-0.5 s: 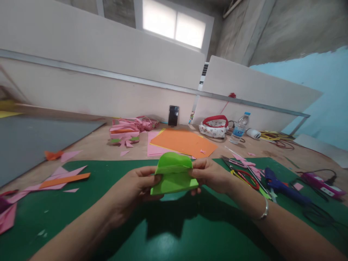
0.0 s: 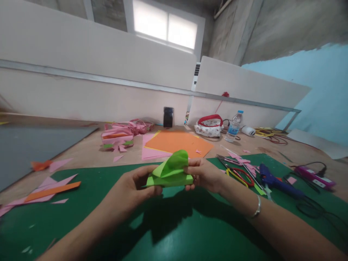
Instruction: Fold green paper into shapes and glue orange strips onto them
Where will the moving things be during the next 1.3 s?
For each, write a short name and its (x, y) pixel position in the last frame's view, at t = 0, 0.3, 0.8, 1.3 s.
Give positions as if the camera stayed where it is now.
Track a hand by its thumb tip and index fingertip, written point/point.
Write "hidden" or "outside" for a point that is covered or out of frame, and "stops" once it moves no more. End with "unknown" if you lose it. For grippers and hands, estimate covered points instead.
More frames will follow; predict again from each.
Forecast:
right hand: (182, 169)/(177, 172) (179, 193)/(171, 177) (178, 188)/(171, 176) (178, 188)/(170, 177)

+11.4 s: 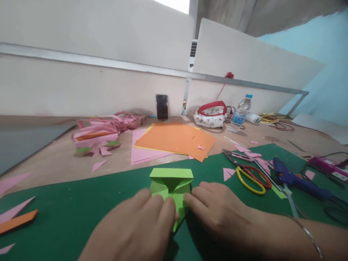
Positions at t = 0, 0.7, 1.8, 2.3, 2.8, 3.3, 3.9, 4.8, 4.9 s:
folded green paper: (171, 191) (166, 207) (172, 207) (176, 211) (176, 219) (181, 242) (176, 226) (170, 230) (170, 230)
left hand: (154, 208)/(163, 216) (152, 224)/(154, 233) (161, 198)/(162, 214) (163, 201)/(170, 198) (165, 214)/(163, 214) (178, 225)/(176, 211) (165, 214)/(162, 226) (162, 215)/(164, 226) (164, 215)/(166, 225)
right hand: (194, 206)/(193, 214) (180, 200)/(172, 202) (187, 211)/(187, 214) (180, 223)/(161, 211) (178, 234)/(162, 209) (190, 214)/(155, 227) (190, 202)/(170, 195) (186, 216)/(179, 219) (184, 216)/(186, 220)

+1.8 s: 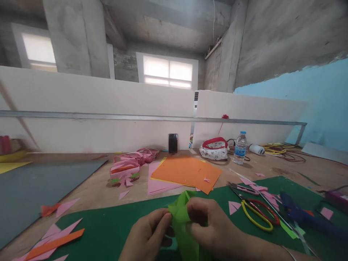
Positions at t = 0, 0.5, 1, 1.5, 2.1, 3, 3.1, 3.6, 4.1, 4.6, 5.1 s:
folded green paper: (183, 223) (185, 225) (185, 229) (189, 242) (185, 232) (181, 235) (182, 236) (181, 240) (183, 244) (181, 237) (187, 245)
left hand: (175, 214)/(176, 232) (177, 215)/(181, 219) (178, 224)/(176, 231) (186, 231)/(185, 227) (178, 230)/(176, 240) (176, 228)/(177, 236) (177, 227)/(179, 236) (179, 226)/(183, 236) (181, 230)/(181, 242) (179, 228)/(178, 240) (183, 230)/(183, 236)
right hand: (193, 229)/(193, 229) (189, 236)/(175, 221) (187, 238)/(177, 218) (195, 222)/(174, 219) (194, 211)/(182, 202) (191, 220)/(187, 225) (190, 220)/(192, 228) (189, 224)/(188, 235) (191, 218)/(192, 227) (181, 231)/(181, 208) (188, 220)/(180, 223)

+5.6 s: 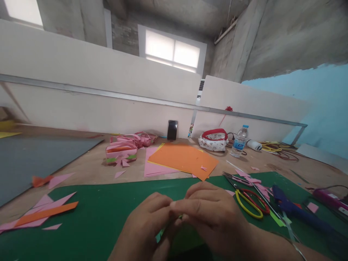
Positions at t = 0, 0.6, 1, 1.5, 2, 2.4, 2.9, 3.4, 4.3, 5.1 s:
folded green paper: (184, 236) (181, 213) (175, 221) (177, 222) (173, 218) (172, 219) (173, 223) (171, 224) (172, 233) (172, 211)
left hand: (181, 218)/(184, 228) (170, 195)/(169, 195) (175, 204)/(166, 212) (183, 212)/(187, 194) unknown
right hand: (184, 216)/(170, 209) (188, 197)/(190, 177) (183, 214)/(183, 169) (194, 199)/(190, 170) (195, 203)/(189, 201) (197, 205)/(183, 190) (194, 204)/(186, 202) (188, 213)/(182, 196) (179, 213)/(184, 217) (186, 192)/(184, 190)

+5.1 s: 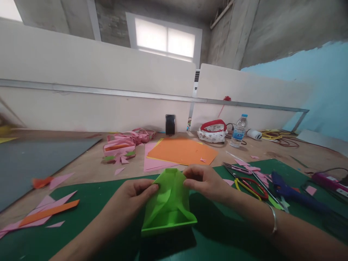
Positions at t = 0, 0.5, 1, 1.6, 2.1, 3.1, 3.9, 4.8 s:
folded green paper: (169, 203) (171, 201) (171, 194) (171, 193) (173, 196) (171, 186) (170, 207) (176, 198)
left hand: (167, 188)/(167, 197) (163, 205)/(168, 197) (160, 199)/(159, 199) (161, 208)/(161, 212) (165, 205)/(158, 218) (168, 192)/(167, 201) unknown
right hand: (183, 184)/(182, 182) (187, 198)/(181, 191) (188, 193)/(182, 182) (188, 218)/(183, 204) (188, 217)/(186, 206) (180, 192)/(178, 195) (187, 194)/(185, 190) (184, 184)/(181, 166)

